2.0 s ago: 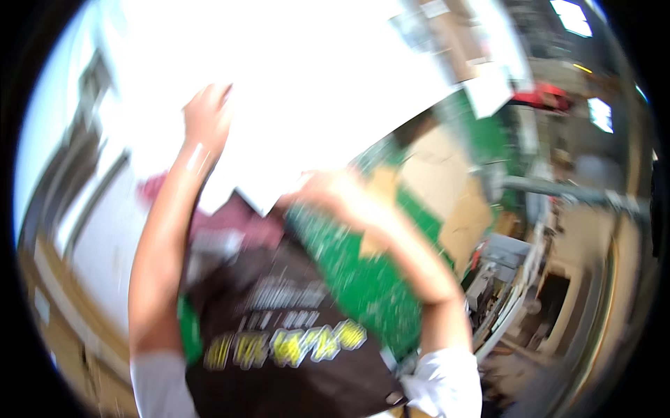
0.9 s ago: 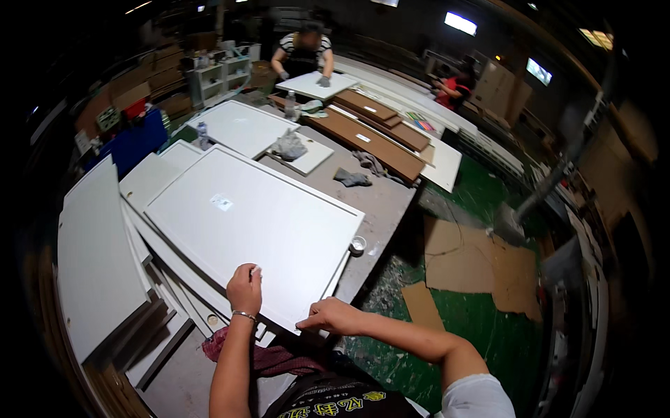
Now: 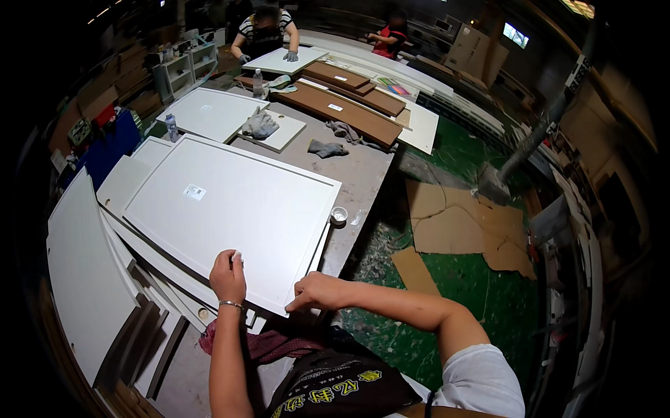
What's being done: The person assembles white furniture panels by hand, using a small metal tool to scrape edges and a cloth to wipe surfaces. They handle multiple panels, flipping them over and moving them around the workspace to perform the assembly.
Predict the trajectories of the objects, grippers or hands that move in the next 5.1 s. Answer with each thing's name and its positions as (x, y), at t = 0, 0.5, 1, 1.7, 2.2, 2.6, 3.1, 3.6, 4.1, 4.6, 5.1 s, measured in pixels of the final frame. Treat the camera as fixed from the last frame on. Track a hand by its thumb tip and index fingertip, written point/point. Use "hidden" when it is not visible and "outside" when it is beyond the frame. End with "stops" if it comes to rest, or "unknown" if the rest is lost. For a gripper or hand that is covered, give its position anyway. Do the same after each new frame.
small metal scraper: hidden hidden hidden (285, 322) (392, 245) (388, 259) (378, 270) (379, 272) (379, 274) (370, 293) (334, 307)
left hand: (236, 255)/(234, 255) (238, 256)/(235, 254) (236, 254)/(234, 254) (237, 254)/(235, 253) (236, 252)/(233, 251) (234, 251)/(232, 251) (235, 251)/(232, 250) (234, 250)/(232, 249) (235, 250)/(233, 250) (240, 240)/(236, 238) (240, 244)/(235, 241)
right hand: (304, 308)/(290, 310) (302, 308)/(289, 310) (302, 309)/(288, 311) (300, 325)/(282, 315) (403, 241)/(397, 236) (400, 257)/(392, 253) (391, 266)/(382, 263) unknown

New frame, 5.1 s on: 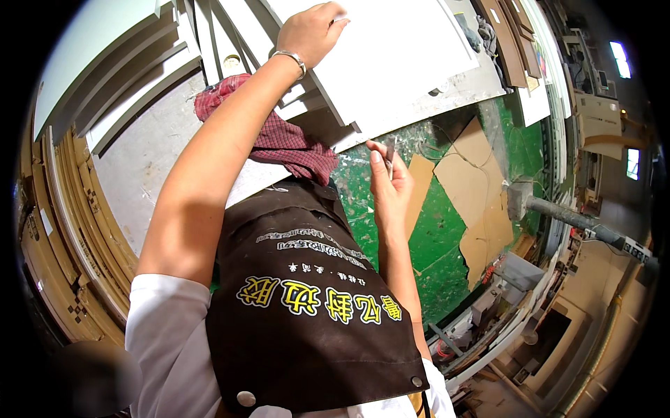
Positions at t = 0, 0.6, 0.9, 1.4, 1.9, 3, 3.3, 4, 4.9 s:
small metal scraper: (389, 159) (357, 129) (357, 131) (355, 134) (389, 146) (424, 83) (427, 86) (442, 111) (349, 105)
left hand: (348, 19)/(341, 14) (350, 18)/(343, 13) (347, 17)/(340, 12) (345, 17)/(339, 12) (336, 18)/(332, 11) (287, 18)/(279, 15) (307, 13)/(296, 10) (318, 7)/(309, 5) (322, 3)/(313, 1)
right hand: (372, 156)/(370, 144) (364, 149)/(363, 128) (362, 146)/(354, 127) (356, 151)/(357, 134) (401, 142)/(385, 130) (431, 91)/(425, 82) (435, 89)/(428, 81) (451, 109)/(432, 102) (368, 111)/(353, 103)

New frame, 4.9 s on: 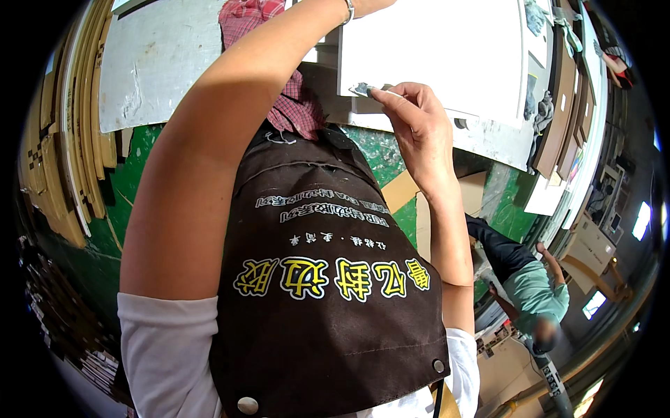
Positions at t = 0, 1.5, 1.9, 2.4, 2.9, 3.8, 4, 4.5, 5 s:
small metal scraper: (375, 92) (381, 86) (376, 87) (373, 89) (378, 92) (375, 90) (370, 96) (363, 107) (368, 102)
right hand: (390, 109)/(379, 91) (395, 102)/(381, 86) (394, 107)/(378, 89) (390, 111)/(374, 93) (387, 113)/(372, 95) (388, 115)/(374, 94) (388, 119)/(370, 98) (382, 129)/(367, 105) (376, 130)/(368, 106)

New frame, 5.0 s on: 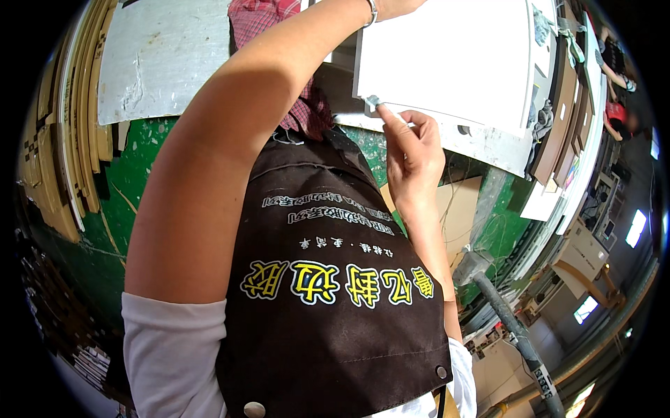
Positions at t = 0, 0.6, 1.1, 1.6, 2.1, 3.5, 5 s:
small metal scraper: (381, 107) (379, 117) (387, 120) (389, 110) (390, 107) (375, 132) (389, 108)
right hand: (387, 135)/(382, 111) (394, 142)/(383, 115) (389, 143)/(383, 115) (395, 131)/(386, 109) (391, 123)/(389, 107) (385, 138)/(379, 125) (394, 140)/(387, 113)

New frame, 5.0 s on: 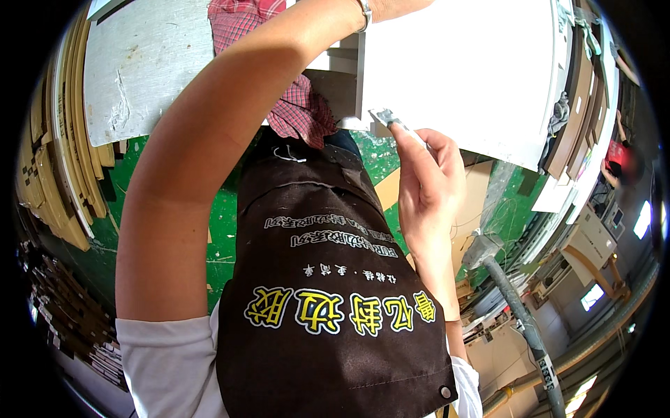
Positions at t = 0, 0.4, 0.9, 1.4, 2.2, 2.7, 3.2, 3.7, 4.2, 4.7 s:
small metal scraper: (398, 124) (396, 123) (400, 126) (390, 137) (377, 136) (366, 151) (377, 145) (398, 134) (430, 161) hidden
right hand: (404, 159)/(396, 133) (403, 156)/(396, 132) (404, 153)/(396, 128) (396, 159)/(387, 136) (384, 161)/(378, 138) (380, 173)/(371, 149) (386, 171)/(379, 148) (405, 163)/(397, 137) (426, 174)/(434, 160) (444, 118)/(453, 114)

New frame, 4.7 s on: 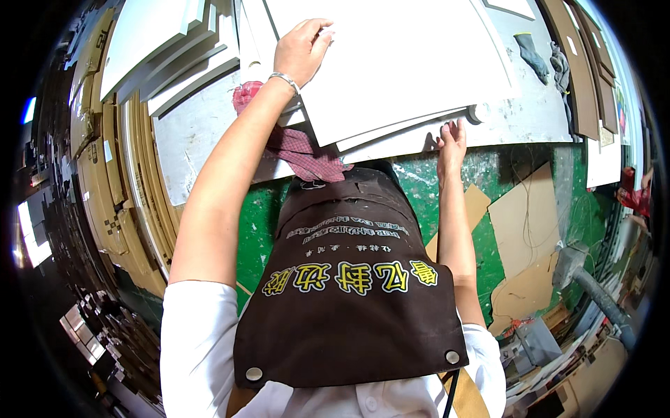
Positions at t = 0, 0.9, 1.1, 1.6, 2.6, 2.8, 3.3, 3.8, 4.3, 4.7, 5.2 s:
red checked cloth: (293, 146) (280, 144) (267, 156) (256, 184) (234, 142) (233, 139) (229, 137) (227, 137) (230, 135) (244, 147) (244, 145)
left hand: (332, 33)/(331, 25) (360, 38)/(363, 30) (361, 39)/(364, 31) (364, 39)/(367, 29) (363, 39)/(365, 38) (359, 38)/(360, 39) (357, 37)/(360, 40) (359, 37)/(361, 39) (365, 38)/(366, 38) (362, 38)/(363, 37) (360, 39)/(360, 34)
right hand: (447, 127)/(459, 120) (342, 175)/(352, 179) (348, 189)/(356, 195) (352, 212)/(359, 199) (367, 156)/(350, 140) (367, 155)/(350, 138) (359, 153)/(348, 139) (357, 155)/(346, 142) (364, 174)/(356, 164) (355, 152)/(359, 146) (335, 162)/(338, 155)

